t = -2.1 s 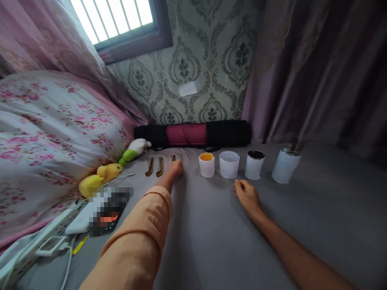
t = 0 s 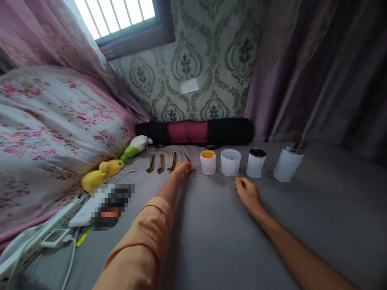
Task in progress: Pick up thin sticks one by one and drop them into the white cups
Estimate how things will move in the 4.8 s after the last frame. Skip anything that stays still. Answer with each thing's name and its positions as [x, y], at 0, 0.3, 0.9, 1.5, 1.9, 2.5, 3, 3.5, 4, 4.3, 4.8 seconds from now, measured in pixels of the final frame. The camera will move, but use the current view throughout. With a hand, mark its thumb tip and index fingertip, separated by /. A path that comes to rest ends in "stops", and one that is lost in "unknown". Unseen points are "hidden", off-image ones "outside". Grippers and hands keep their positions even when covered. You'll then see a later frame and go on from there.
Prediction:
thin brown stick: [188, 160] [188, 160] [189, 165] [190, 158] [199, 155] [219, 159] [228, 171] [235, 173] [238, 176] stops
left hand: [191, 163]/[192, 162] [193, 167]/[193, 165] [198, 172]/[198, 170] [202, 175]/[202, 171] [206, 178]/[208, 173] [212, 184]/[218, 180] [215, 188]/[220, 183] [216, 190]/[221, 186] stops
right hand: [237, 179]/[234, 185] [237, 179]/[234, 185] [236, 179]/[234, 186] [236, 179]/[233, 186] [236, 179]/[232, 183] [234, 178]/[230, 178] [232, 179]/[228, 176] [230, 183]/[229, 175] [230, 181]/[228, 178] stops

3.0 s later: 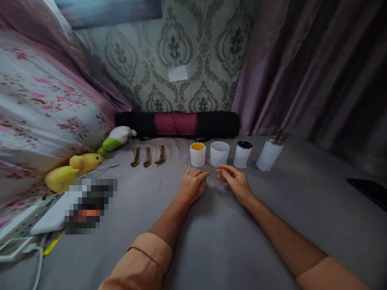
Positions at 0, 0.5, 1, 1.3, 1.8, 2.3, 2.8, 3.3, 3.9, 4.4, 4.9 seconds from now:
thin brown stick: [219, 162] [226, 164] [228, 167] [228, 167] [228, 167] [228, 167] [231, 167] [231, 167] [230, 167] [229, 167] [229, 171]
right hand: [223, 170]/[219, 166] [220, 173]/[219, 166] [221, 171]/[219, 169] [221, 171]/[219, 170] [221, 171]/[218, 170] [222, 170]/[220, 168] [223, 170]/[221, 169] [223, 170]/[221, 169] [223, 170]/[221, 169] [227, 168]/[224, 167] [247, 160]/[243, 160]

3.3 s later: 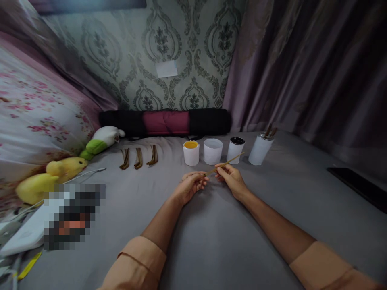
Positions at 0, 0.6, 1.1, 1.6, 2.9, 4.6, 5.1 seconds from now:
thin brown stick: [226, 164] [225, 163] [223, 164] [224, 167] [228, 166] [295, 106] [280, 122]
right hand: [218, 167]/[216, 166] [218, 167]/[215, 166] [221, 165]/[218, 164] [241, 155]/[237, 156] [248, 153]/[251, 154] [320, 82]/[320, 79] [295, 103]/[294, 102]

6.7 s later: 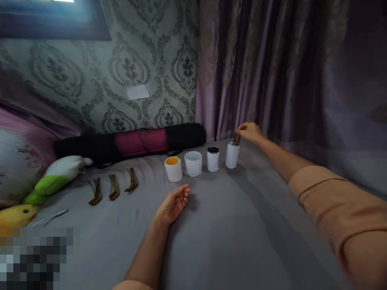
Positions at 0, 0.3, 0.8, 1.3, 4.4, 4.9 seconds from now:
right hand: [239, 132]/[238, 131] [238, 132]/[237, 132] [237, 132]/[237, 131] [237, 133]/[237, 132] [254, 115]/[245, 120] [239, 134]/[236, 136]

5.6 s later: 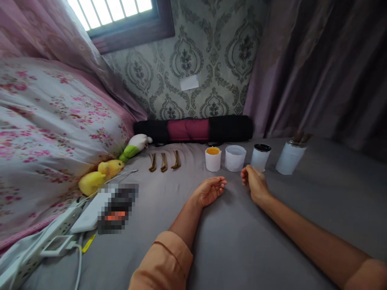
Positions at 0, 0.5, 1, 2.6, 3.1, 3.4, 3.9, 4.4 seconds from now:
left hand: [221, 179]/[223, 179] [219, 177]/[221, 177] [183, 161]/[185, 162] unknown
right hand: [246, 167]/[243, 173] [239, 171]/[236, 179] stops

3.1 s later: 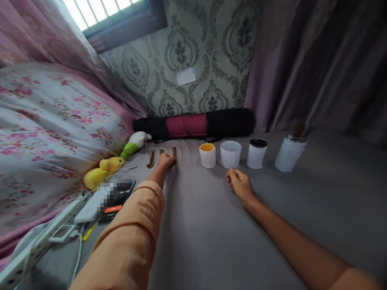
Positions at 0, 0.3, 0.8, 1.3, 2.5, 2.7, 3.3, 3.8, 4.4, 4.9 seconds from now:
thin brown stick: hidden hidden hidden hidden hidden hidden hidden [177, 155] [179, 157] [184, 159]

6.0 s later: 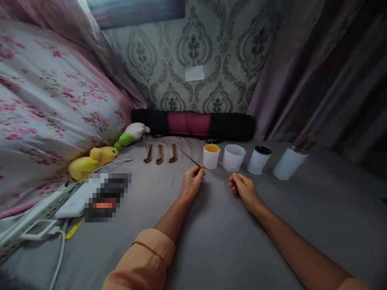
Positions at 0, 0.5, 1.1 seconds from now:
thin brown stick: [189, 158] [196, 145] [222, 153]
left hand: [204, 169]/[207, 168] [208, 174]/[212, 170] [212, 179]/[217, 176]

